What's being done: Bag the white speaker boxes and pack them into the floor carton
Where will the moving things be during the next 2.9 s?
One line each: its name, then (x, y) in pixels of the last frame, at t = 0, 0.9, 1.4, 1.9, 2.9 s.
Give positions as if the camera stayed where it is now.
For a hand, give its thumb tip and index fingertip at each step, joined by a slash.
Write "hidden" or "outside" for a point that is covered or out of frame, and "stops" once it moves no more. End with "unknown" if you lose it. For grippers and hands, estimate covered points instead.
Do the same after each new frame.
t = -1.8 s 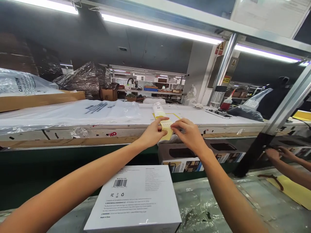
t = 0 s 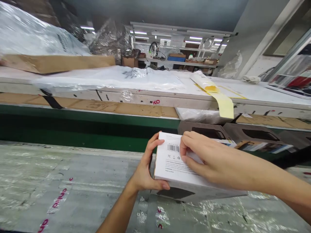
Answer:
white speaker box: (192, 170) (182, 154) (191, 168) stops
clear plastic bag: (124, 78) (131, 77) (104, 86) (205, 204) outside
left hand: (167, 199)/(162, 142) (73, 55)/(74, 58) outside unknown
right hand: (183, 155)/(185, 156) (188, 145)/(189, 149) unknown

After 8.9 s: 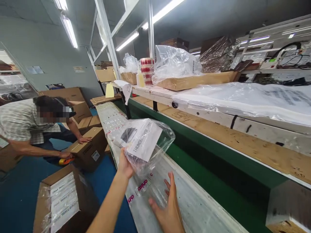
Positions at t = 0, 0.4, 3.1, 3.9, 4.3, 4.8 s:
right hand: (155, 198)/(172, 175) (150, 135)/(150, 125) unknown

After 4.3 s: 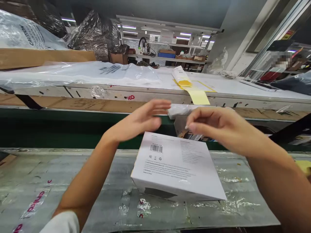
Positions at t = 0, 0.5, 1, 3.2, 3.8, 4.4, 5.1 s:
white speaker box: (176, 168) (174, 171) (173, 170) (169, 168) stops
clear plastic bag: (102, 73) (102, 73) (102, 73) (203, 191) outside outside outside
left hand: (167, 126)/(174, 104) (148, 196)/(156, 144) (97, 134)/(119, 105) outside/(105, 225) outside/(143, 213) unknown
right hand: (186, 125)/(187, 129) (164, 155)/(168, 160) (168, 156)/(165, 151) unknown

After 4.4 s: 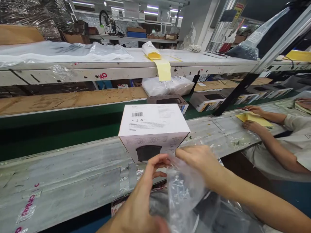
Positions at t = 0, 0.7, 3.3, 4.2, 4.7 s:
white speaker box: (154, 133) (154, 133) (163, 136) (167, 139) (135, 147)
clear plastic bag: (194, 197) (170, 194) (187, 117) (164, 141) (131, 141)
left hand: outside/(168, 157) (133, 158)/(134, 170) (131, 149)/(130, 145) (139, 151)/(141, 147) (131, 159)/(146, 158)
right hand: (173, 158)/(181, 164) (180, 161)/(181, 169) unknown

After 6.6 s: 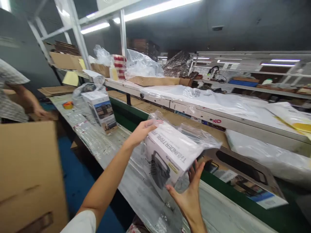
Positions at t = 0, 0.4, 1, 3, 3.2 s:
white speaker box: (171, 159) (154, 134) (114, 121) hidden hidden
white speaker box: (241, 175) (241, 175) (241, 175) (299, 195) (255, 199)
clear plastic bag: (176, 150) (160, 126) (114, 115) hidden hidden
left hand: (160, 124)/(162, 123) (136, 105)/(139, 115) (116, 159)/(115, 155) (247, 143)/(248, 158) outside/(298, 129)
right hand: (165, 179)/(202, 160) (145, 152)/(173, 140) (117, 142)/(123, 138) unknown

